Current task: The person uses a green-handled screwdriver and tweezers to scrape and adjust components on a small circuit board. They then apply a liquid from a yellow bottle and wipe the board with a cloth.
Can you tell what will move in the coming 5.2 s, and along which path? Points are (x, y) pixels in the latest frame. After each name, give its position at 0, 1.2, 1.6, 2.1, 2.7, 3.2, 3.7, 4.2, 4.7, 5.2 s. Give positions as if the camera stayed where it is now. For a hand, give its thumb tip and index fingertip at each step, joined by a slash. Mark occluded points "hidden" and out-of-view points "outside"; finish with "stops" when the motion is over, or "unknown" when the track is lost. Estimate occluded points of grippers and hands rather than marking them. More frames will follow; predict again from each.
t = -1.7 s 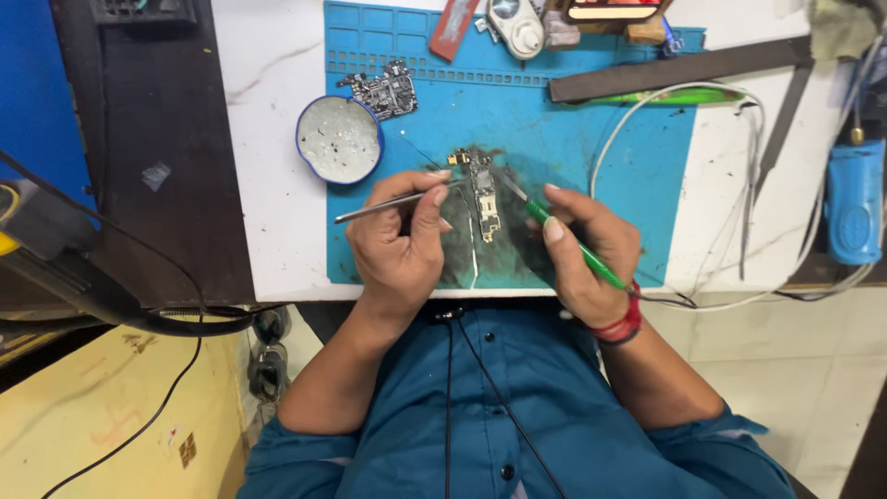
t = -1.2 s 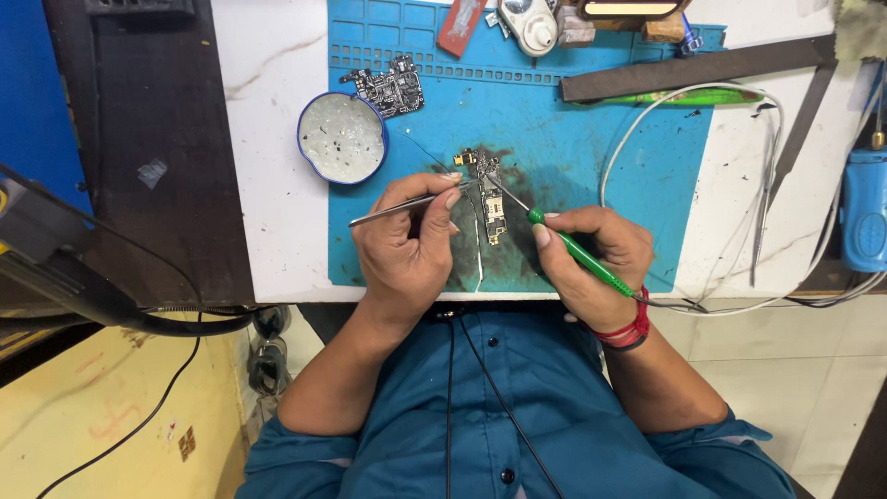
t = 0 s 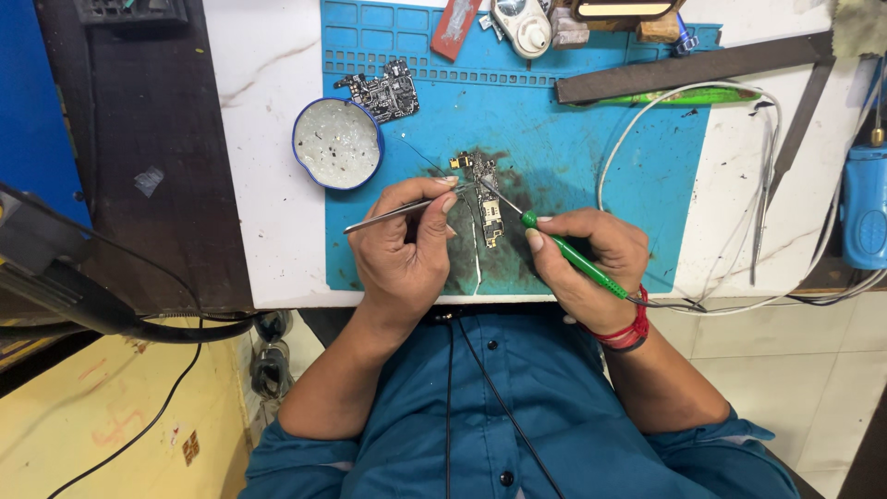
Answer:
green-handled screwdriver: (557, 243) (558, 245) (559, 246) (559, 248) (562, 249) (563, 251) (565, 249) (571, 245) (568, 248) (583, 242)

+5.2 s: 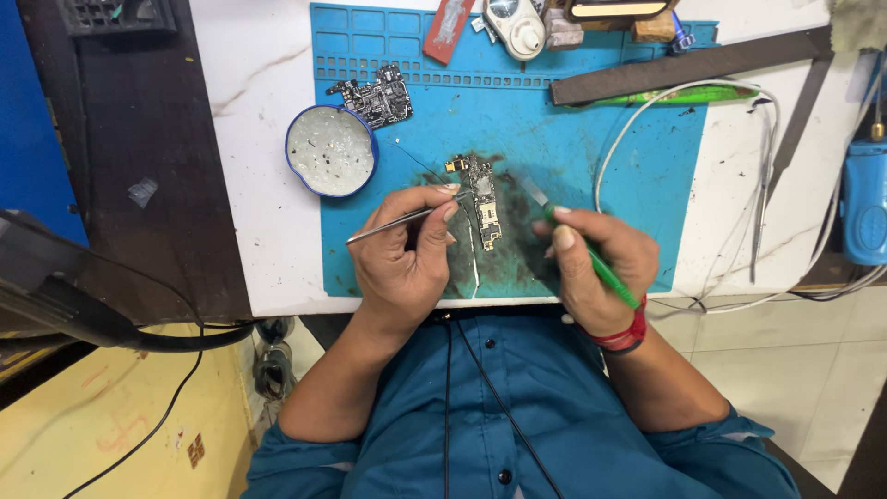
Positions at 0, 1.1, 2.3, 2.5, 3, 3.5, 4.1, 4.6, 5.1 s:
green-handled screwdriver: (582, 244) (537, 182) (544, 256) (545, 257) (544, 256) (542, 256) (542, 255) (540, 261) (853, 296)
metal tweezers: (405, 219) (385, 217) (392, 216) (393, 216) (394, 216) (393, 216) (393, 215) (393, 214) (387, 220)
narrow circuit board: (484, 202) (487, 181) stops
left hand: (449, 203)/(446, 192) (434, 201)/(423, 188) (437, 201)/(431, 190) (438, 201)/(432, 190) (440, 201)/(433, 190) (438, 201)/(432, 189) (438, 201)/(432, 189) (436, 201)/(430, 190) (431, 206)/(427, 191)
right hand: (553, 229)/(555, 216) (507, 208)/(513, 169) (524, 245)/(538, 237) (522, 246)/(536, 238) (523, 245)/(536, 239) (522, 245)/(533, 236) (522, 243)/(535, 235) (523, 248)/(535, 241) (739, 265)/(755, 257)

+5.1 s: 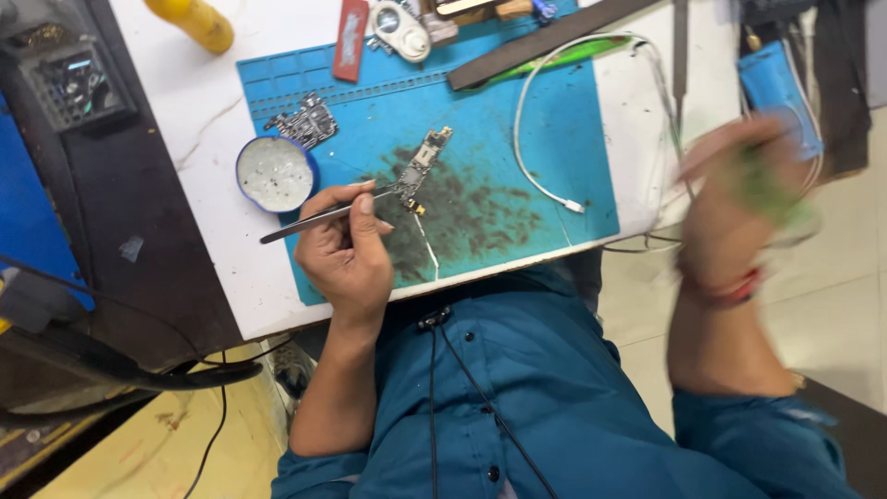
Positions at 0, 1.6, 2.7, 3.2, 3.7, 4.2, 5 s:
metal tweezers: (327, 216) (318, 190) (239, 169) stops
round blue tin of paste: (277, 173) (269, 171) (139, 159) stops
pale green cloth: (776, 8) hidden (461, 256) (471, 251) (535, 148) (504, 171) (479, 182)
yellow squeeze bottle: (193, 19) (193, 19) hidden hidden hidden (246, 43) (357, 131)
left hand: (364, 196)/(357, 185) (331, 206)/(323, 204) (441, 257)/(445, 250) (440, 240)/(439, 224) (225, 60)/(138, 43) (287, 74)/(253, 41) (330, 146)/(330, 133)
right hand: (662, 189)/(675, 179) outside (477, 264)/(457, 227) (468, 268)/(450, 262) (530, 172)/(513, 155) (516, 190)/(484, 179) (488, 202)/(458, 196)

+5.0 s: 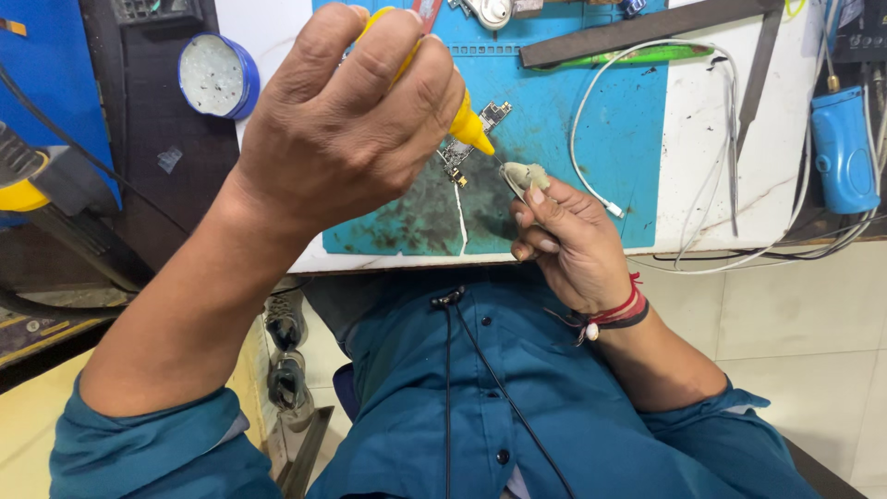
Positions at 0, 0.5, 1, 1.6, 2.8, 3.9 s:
pale green cloth: (525, 179) (530, 185) (534, 182) (454, 152) (460, 155) (450, 147)
left hand: (407, 92)/(410, 79) outside (333, 18)/outside (453, 191)/(444, 166) stops
right hand: (539, 190)/(509, 180) (548, 197)/(514, 179) (529, 201)/(518, 170) (469, 192)/(456, 155) (476, 188)/(460, 152) (459, 194)/(433, 139)

